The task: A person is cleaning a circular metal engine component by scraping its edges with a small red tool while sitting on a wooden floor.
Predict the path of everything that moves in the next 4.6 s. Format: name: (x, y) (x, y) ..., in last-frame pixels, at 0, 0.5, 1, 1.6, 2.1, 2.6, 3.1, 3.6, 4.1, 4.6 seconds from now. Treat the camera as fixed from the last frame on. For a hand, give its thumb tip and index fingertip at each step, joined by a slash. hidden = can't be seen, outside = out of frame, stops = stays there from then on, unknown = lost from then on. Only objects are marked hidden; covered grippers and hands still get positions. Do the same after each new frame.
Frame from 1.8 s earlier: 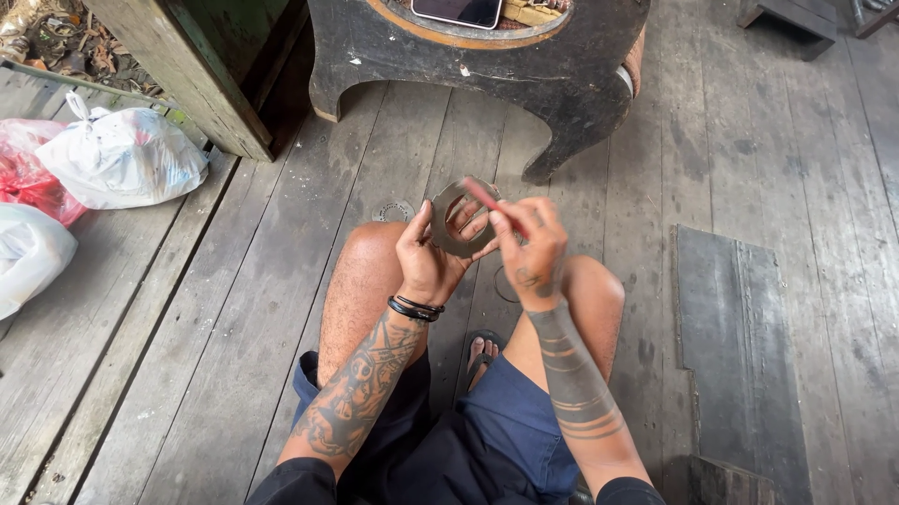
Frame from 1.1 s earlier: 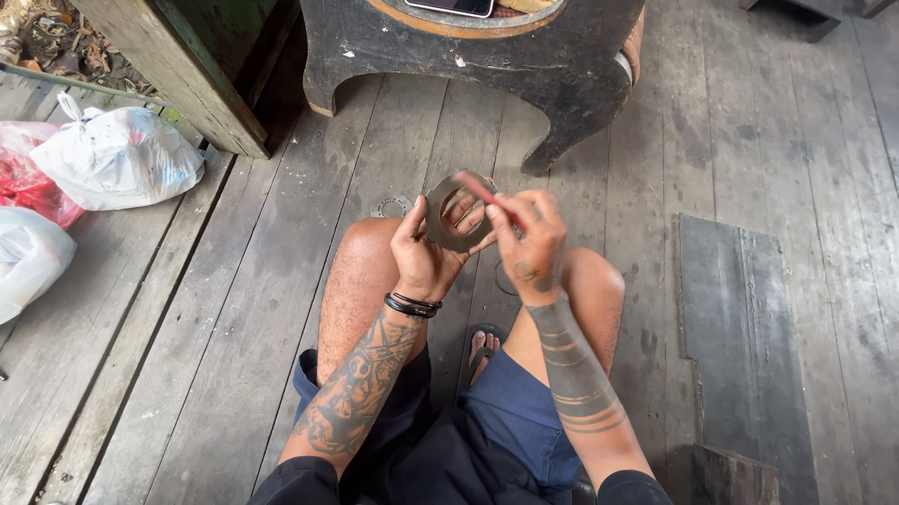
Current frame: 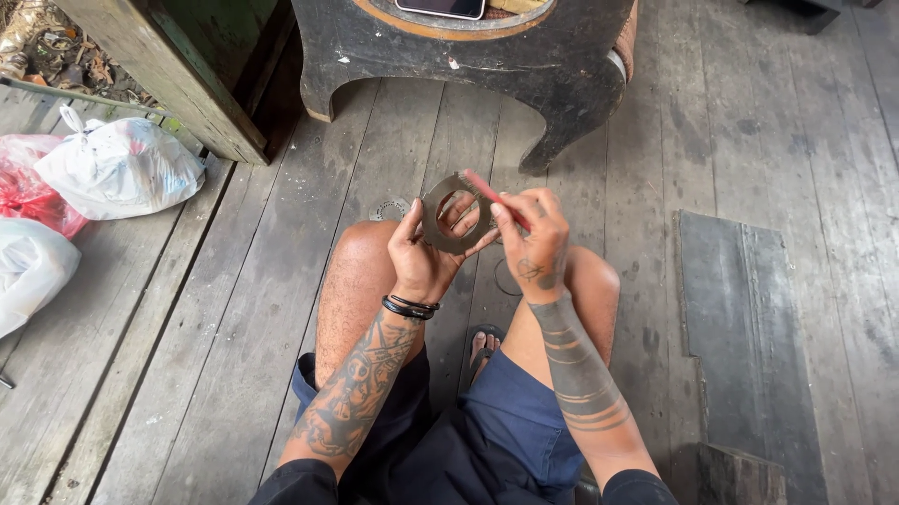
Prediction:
small red brush tool: (492, 196) (466, 212) (492, 195) (490, 196) (470, 210) (488, 197) (477, 205) (480, 202) (486, 200) (472, 207)
right hand: (495, 205)/(498, 201) (474, 219)/(478, 213) (493, 204)/(497, 200) (493, 206)/(495, 201) (476, 219)/(479, 212) (491, 209)/(495, 203) (481, 216)/(486, 212) (485, 213)/(488, 208) (488, 210)/(492, 204) (479, 216)/(482, 211)

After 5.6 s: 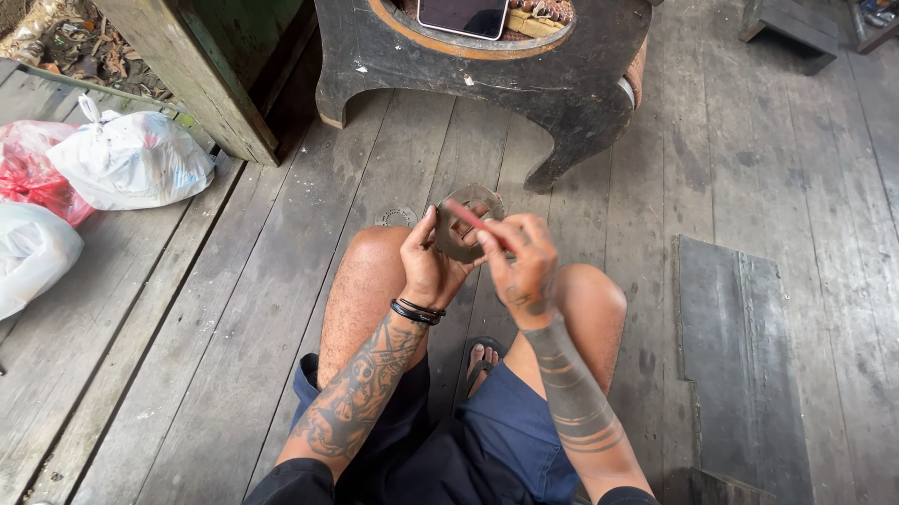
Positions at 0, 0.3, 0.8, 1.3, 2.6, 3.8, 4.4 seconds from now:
large flat metal ring plate: (469, 223) (468, 223) (470, 226) (468, 224) (467, 224) (441, 208) (477, 226)
small red brush tool: (475, 222) (471, 225) (503, 214) (471, 228) (473, 228) (460, 238) (506, 209)
left hand: (426, 209)/(463, 203) (427, 209)/(466, 206) (428, 209)/(463, 205) (427, 209)/(465, 206) (426, 210)/(458, 208) (395, 192)/(433, 183) (435, 214)/(468, 201)
right hand: (481, 231)/(486, 226) (477, 235)/(481, 230) (503, 223)/(507, 218) (475, 237)/(481, 233) (475, 239)/(480, 231) (464, 245)/(467, 239) (506, 217)/(511, 212)

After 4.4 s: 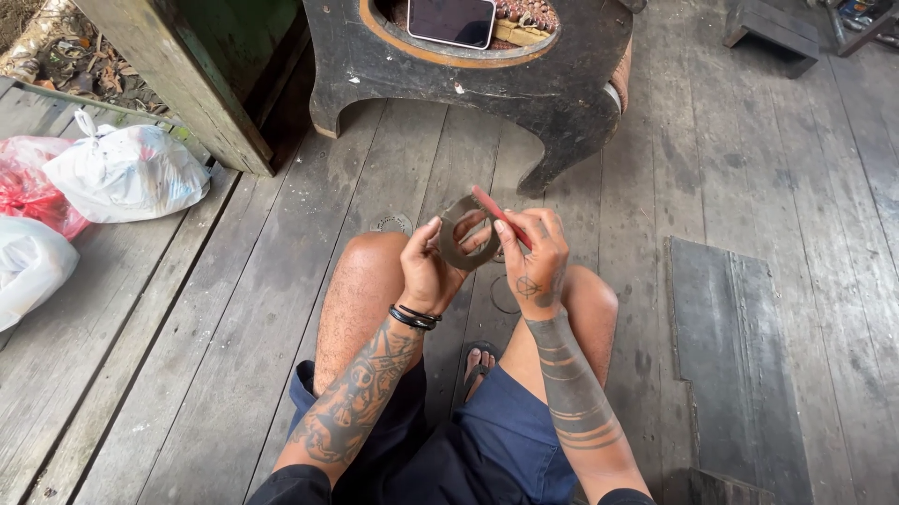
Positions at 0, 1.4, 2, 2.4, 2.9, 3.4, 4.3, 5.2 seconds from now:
large flat metal ring plate: (471, 231) (412, 206) (438, 214) (418, 212) (439, 222) (441, 224) (467, 240) (453, 234)
small red brush tool: (497, 213) (465, 230) (448, 240) (479, 224) (448, 243) (492, 217) (480, 223) (452, 243)
left hand: (428, 220)/(460, 207) (363, 205)/(398, 187) (398, 208)/(427, 192) (370, 209)/(411, 191) (398, 205)/(435, 198) (394, 210)/(438, 202) (429, 220)/(463, 214) (413, 213)/(450, 208)
right hand: (498, 221)/(503, 216) (469, 237)/(472, 233) (451, 249)/(455, 243) (481, 231)/(485, 227) (453, 252)/(456, 245) (492, 226)/(496, 222) (482, 232)/(484, 226) (456, 251)/(460, 245)

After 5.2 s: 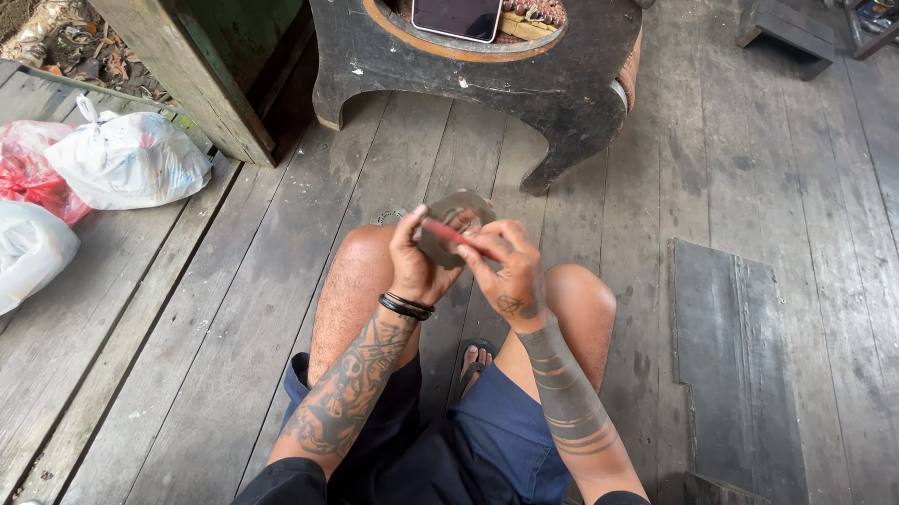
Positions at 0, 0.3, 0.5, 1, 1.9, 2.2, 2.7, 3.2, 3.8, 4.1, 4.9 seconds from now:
large flat metal ring plate: (457, 229) (434, 219) (449, 226) (424, 213) (415, 212) (418, 212) (424, 216) stops
small red brush tool: (455, 237) (476, 223) (474, 233) (443, 249) (466, 232) (444, 242) (477, 223) (471, 234) (468, 235) (447, 244) (462, 243)
left hand: (417, 206)/(454, 203) (386, 202)/(432, 188) (403, 206)/(451, 193) (376, 196)/(425, 171) (366, 197)/(410, 170) (368, 197)/(414, 169) (379, 197)/(420, 171) stops
right hand: (459, 246)/(463, 240) (480, 231)/(484, 225) (475, 239)/(480, 234) (453, 255)/(454, 250) (470, 241)/(471, 237) (452, 247)/(453, 245) (480, 233)/(483, 229) (470, 240)/(473, 239) (462, 238)/(469, 237) (446, 250)/(456, 248) (454, 246)/(465, 247)

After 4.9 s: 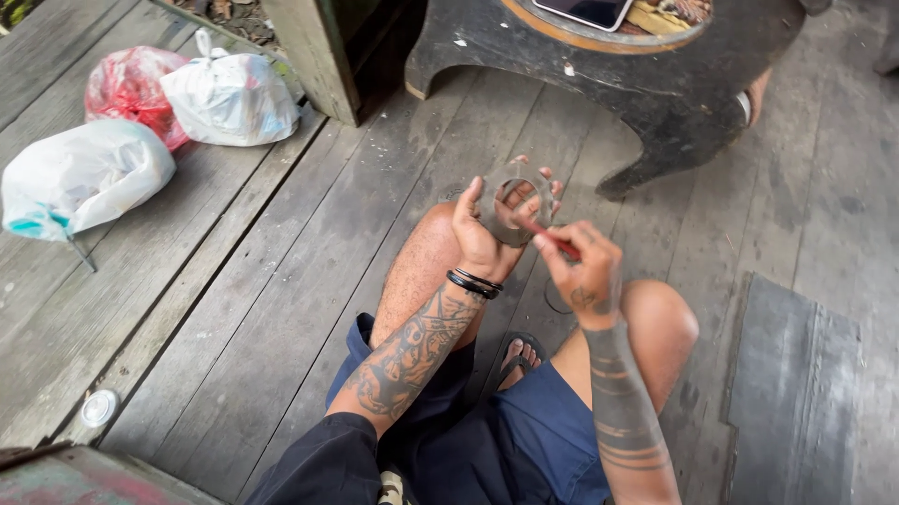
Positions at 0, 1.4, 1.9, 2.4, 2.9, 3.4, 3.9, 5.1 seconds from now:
small red brush tool: (545, 236) (525, 242) (540, 234) (565, 223) (550, 234) (538, 242) (559, 229) (545, 238)
right hand: (536, 237)/(547, 240) (518, 245)/(529, 248) (533, 235)/(543, 238) (561, 226)/(570, 230) (547, 235)/(554, 238) (531, 243)/(542, 245) (554, 232)/(565, 236) (540, 241)/(552, 246)

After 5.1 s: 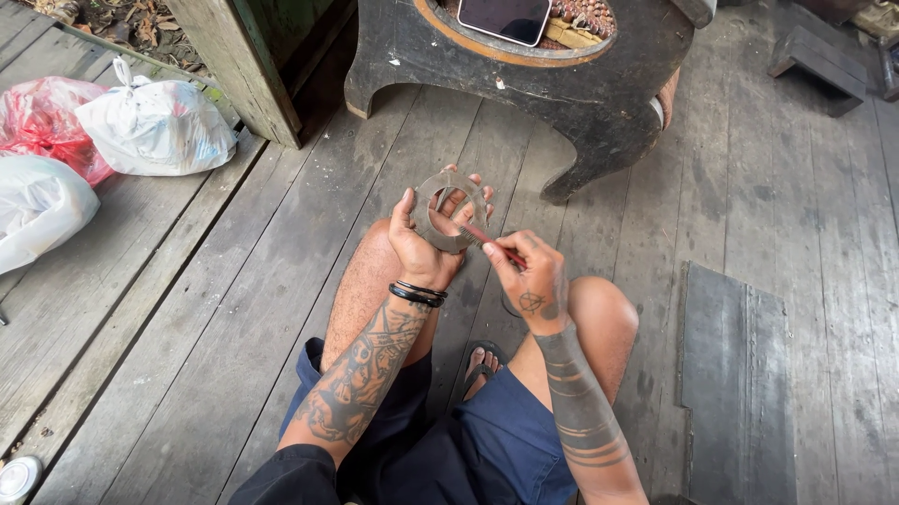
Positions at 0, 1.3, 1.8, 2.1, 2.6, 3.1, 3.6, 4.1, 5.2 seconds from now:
large flat metal ring plate: (449, 210) (450, 219) (461, 217) (467, 214) (471, 210) (469, 215) (470, 212) stops
small red brush tool: (489, 243) (500, 233) (508, 235) (507, 233) (505, 230) (498, 238) (504, 231) (499, 237) (499, 228)
left hand: (405, 192)/(449, 168) (407, 196)/(451, 177) (423, 189)/(466, 183) (430, 185)/(470, 180) (436, 180)/(473, 177) (434, 186)/(471, 181) (433, 186)/(465, 184) (437, 180)/(469, 183) (435, 175)/(463, 184)
right hand: (483, 245)/(495, 250) (499, 238)/(509, 243) (508, 240)/(516, 240) (507, 238)/(513, 236) (504, 235)/(511, 234) (500, 242)/(507, 243) (506, 237)/(513, 240) (499, 241)/(506, 245) (500, 230)/(507, 236)

